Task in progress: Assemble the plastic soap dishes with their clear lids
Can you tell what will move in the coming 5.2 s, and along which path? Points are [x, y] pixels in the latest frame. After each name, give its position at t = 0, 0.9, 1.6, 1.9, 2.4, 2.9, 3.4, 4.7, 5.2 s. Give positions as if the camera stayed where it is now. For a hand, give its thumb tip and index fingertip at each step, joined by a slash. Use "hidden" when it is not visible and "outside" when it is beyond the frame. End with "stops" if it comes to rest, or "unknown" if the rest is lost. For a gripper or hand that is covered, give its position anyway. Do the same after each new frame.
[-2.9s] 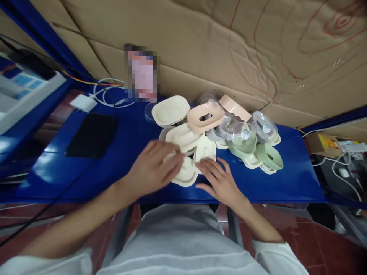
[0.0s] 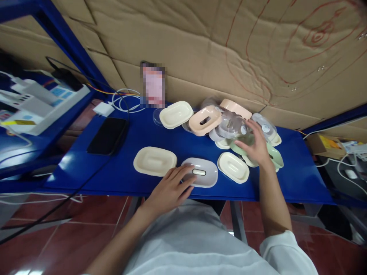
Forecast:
cream soap dish base: [233, 167] [233, 167] [233, 167] [233, 167] [233, 167] [233, 167] [198, 163] [189, 173] [187, 173]
lavender slotted soap tray: [200, 173] [195, 174] [194, 173] [196, 176] [235, 170] [300, 170] [300, 175] stops
peach slotted soap tray: [205, 120] [205, 120] [205, 120] [205, 120] [205, 120] [205, 120] [205, 120] [192, 160] [192, 158]
clear soap dish lid: [240, 131] [196, 170] [195, 170] [196, 173] [236, 168] [301, 168] [301, 172] stops
left hand: [190, 184]/[197, 179] [189, 185]/[192, 167] [189, 185]/[192, 164] [190, 187]/[193, 166] [190, 184]/[192, 169] [186, 177]/[190, 169] [179, 171]/[184, 163] [179, 171]/[181, 165] [176, 169]/[182, 160]
right hand: [236, 140]/[245, 121] [196, 188]/[192, 169] [196, 187]/[187, 177] [198, 190]/[195, 169] [232, 183]/[243, 165] [295, 169]/[319, 170] [206, 178]/[199, 166] [183, 178]/[177, 160] [199, 176]/[191, 166]

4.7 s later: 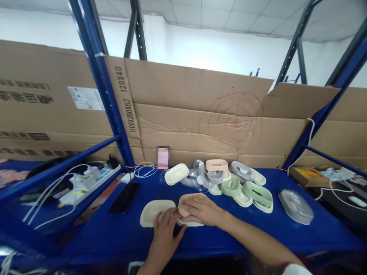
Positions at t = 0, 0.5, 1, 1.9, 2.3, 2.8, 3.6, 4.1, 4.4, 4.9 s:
left hand: [181, 221]/[182, 214] [178, 219]/[183, 207] [183, 223]/[185, 214] [186, 226]/[190, 211] stops
right hand: [184, 224]/[178, 205] [198, 220]/[190, 211] [197, 221]/[191, 212] [200, 211]/[196, 210] [200, 209]/[196, 210] [200, 209]/[197, 210] [200, 208]/[196, 210] [200, 208]/[197, 210] [200, 208]/[197, 209] [200, 212]/[197, 211]

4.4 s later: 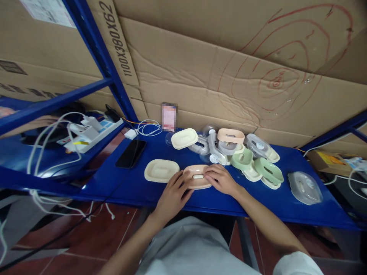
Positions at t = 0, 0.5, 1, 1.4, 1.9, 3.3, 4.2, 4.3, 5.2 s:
cream soap dish base: [161, 171] [161, 171] [161, 171] [161, 171] [161, 171] [161, 171] [195, 180] stops
peach slotted soap tray: [198, 176] [198, 177] [198, 176] [199, 176] [199, 180] [198, 179] [289, 157] [285, 156] [282, 157]
clear soap dish lid: [213, 158] [213, 158] [213, 158] [213, 158] [215, 156] [198, 175] [289, 154] [285, 154] [282, 155]
left hand: [191, 189]/[195, 178] [191, 189]/[195, 178] [191, 189]/[195, 178] [191, 188]/[195, 178] [191, 191]/[194, 183] [189, 191]/[189, 178] [187, 197]/[199, 190] [188, 195]/[198, 188] [187, 193]/[189, 188]
right hand: [207, 177]/[203, 177] [205, 181]/[202, 179] [205, 180]/[202, 178] [211, 173]/[206, 168] [215, 166]/[215, 153] [204, 196]/[196, 181] [282, 157]/[292, 155] [279, 156]/[289, 155] [209, 156]/[210, 156]

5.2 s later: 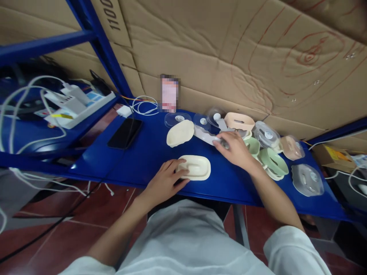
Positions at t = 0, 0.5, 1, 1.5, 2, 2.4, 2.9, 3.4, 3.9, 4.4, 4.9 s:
cream soap dish base: [194, 167] [196, 174] hidden hidden hidden hidden hidden hidden hidden hidden hidden
cream soap dish base: [180, 133] [180, 133] [180, 133] [180, 133] [180, 133] [180, 133] [180, 133] [180, 133] [190, 147] [198, 170] hidden
lavender slotted soap tray: [208, 137] [218, 162] [196, 169] [197, 169] [198, 167] [199, 169] [193, 175] [191, 176] [153, 153] [153, 142] [153, 142]
lavender slotted soap tray: [220, 135] [220, 135] [220, 135] [220, 135] [220, 135] [220, 135] [220, 135] [220, 135] [220, 135] [217, 147] [199, 170]
clear soap dish lid: [178, 119] [178, 119] [178, 119] [178, 120] [179, 122] [201, 166] [195, 172] [191, 173] [153, 150] [153, 139] [153, 139]
right hand: [214, 142]/[215, 142] [220, 183]/[217, 168] [201, 184]/[190, 179] [202, 186]/[194, 177] [204, 185]/[200, 171] [207, 182]/[206, 165] [202, 188]/[196, 176] [200, 193]/[193, 179] [194, 172]/[194, 155] [217, 158]/[220, 150] [201, 187]/[196, 176]

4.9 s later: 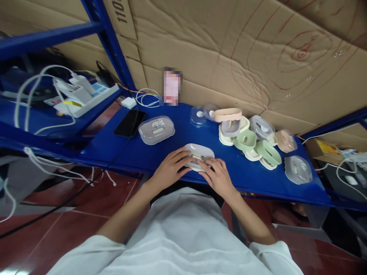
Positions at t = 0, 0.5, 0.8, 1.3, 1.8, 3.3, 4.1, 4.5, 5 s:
cream soap dish base: hidden hidden [226, 137] [226, 137] [226, 137] hidden [213, 153] [205, 161] hidden
lavender slotted soap tray: [198, 157] [197, 162] [194, 160] [195, 159] [194, 160] [171, 136] stops
lavender slotted soap tray: [231, 128] [231, 128] [231, 128] [231, 128] [231, 128] [196, 155] [196, 149] [203, 151] [200, 153]
clear soap dish lid: [198, 116] [198, 115] [202, 136] [195, 156] [195, 156] [171, 133] stops
left hand: [189, 168]/[195, 160] [190, 172]/[192, 167] [187, 170]/[190, 164] [189, 170]/[192, 153] [188, 170]/[190, 155] [188, 166]/[194, 162] [191, 161]/[195, 156] [198, 162]/[203, 157] [194, 165]/[199, 160]
right hand: [200, 173]/[196, 163] [195, 132]/[196, 120] [201, 146]/[203, 135] [196, 172]/[194, 157] [197, 175]/[195, 159] [240, 148]/[236, 142] [208, 168]/[201, 165] [212, 163]/[207, 156] [203, 118]/[204, 115]

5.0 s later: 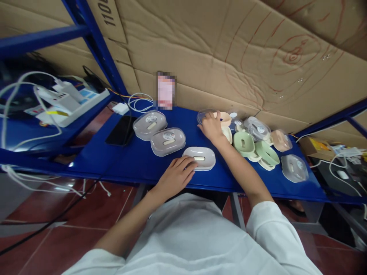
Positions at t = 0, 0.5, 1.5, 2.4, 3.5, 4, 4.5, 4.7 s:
cream soap dish base: [228, 134] [228, 134] [228, 134] [228, 134] [224, 152] [222, 159] stops
lavender slotted soap tray: [199, 158] [199, 160] [199, 156] [197, 159] [207, 131] stops
peach slotted soap tray: [222, 118] [222, 118] [222, 118] [222, 118] [222, 118] [221, 123] [232, 153] [230, 156]
clear soap dish lid: [205, 117] [213, 134] [200, 154] [197, 156] [207, 128] stops
clear soap dish lid: hidden [201, 125] [201, 125] [204, 125] [189, 160] [189, 156] [195, 147] [195, 147]
left hand: [193, 172]/[198, 166] [193, 172]/[198, 162] [194, 168]/[197, 155] [194, 167]/[193, 157] [185, 172]/[191, 164] [193, 171]/[202, 164] [199, 170]/[207, 156] [198, 173]/[206, 161]
right hand: [200, 122]/[201, 119] [233, 134]/[228, 138] [206, 166]/[203, 149] [205, 132]/[205, 133] [220, 165]/[219, 159] [214, 131]/[214, 127] [225, 171]/[225, 159] [223, 169]/[222, 159]

